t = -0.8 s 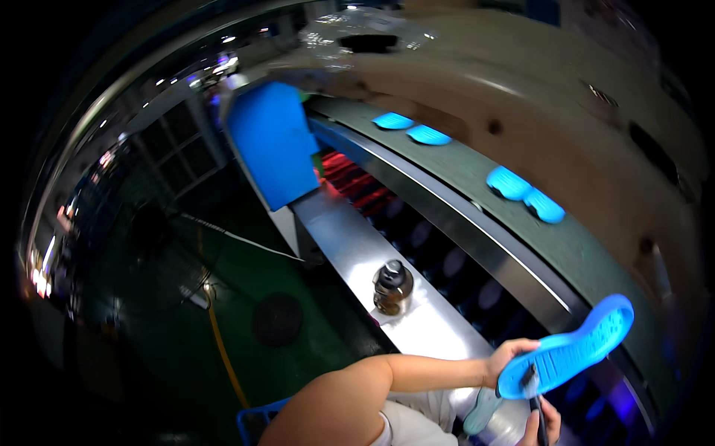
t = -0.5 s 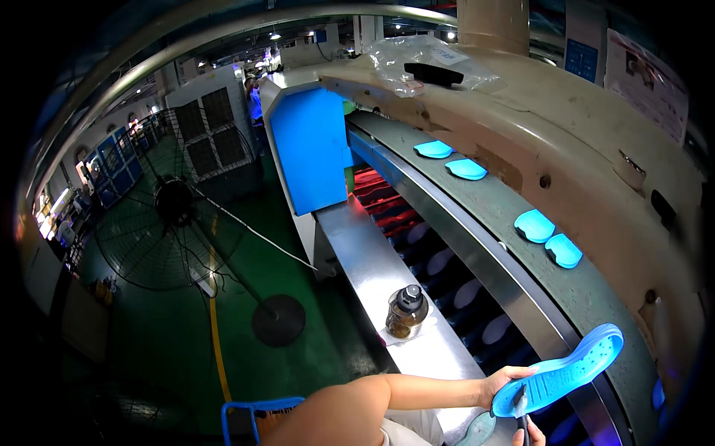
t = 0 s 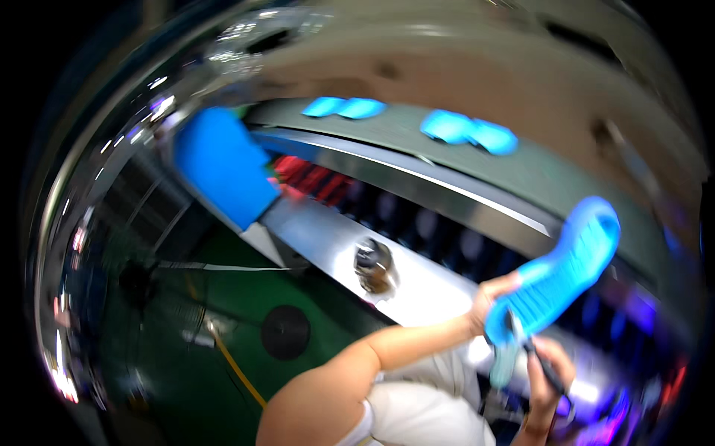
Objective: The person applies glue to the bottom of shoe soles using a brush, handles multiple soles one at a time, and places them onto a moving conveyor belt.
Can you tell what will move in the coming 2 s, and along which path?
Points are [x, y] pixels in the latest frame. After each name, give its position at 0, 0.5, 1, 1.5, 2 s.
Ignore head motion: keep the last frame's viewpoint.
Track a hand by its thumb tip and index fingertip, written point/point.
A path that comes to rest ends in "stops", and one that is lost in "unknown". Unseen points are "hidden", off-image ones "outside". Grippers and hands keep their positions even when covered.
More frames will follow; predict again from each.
blue shoe sole: [555, 281] [569, 294] [539, 354] [531, 343] [573, 260]
black-handled glue brush: [538, 359] [507, 398] [533, 401] [544, 370] [504, 389]
left hand: [516, 276]/[541, 280] [524, 268]/[551, 287] [551, 329]/[538, 347] [526, 317]/[528, 338] [546, 226]/[564, 246]
right hand: [531, 359]/[536, 347] [492, 398]/[497, 386] [525, 398]/[524, 388] [538, 370]/[538, 362] [498, 387]/[502, 380]

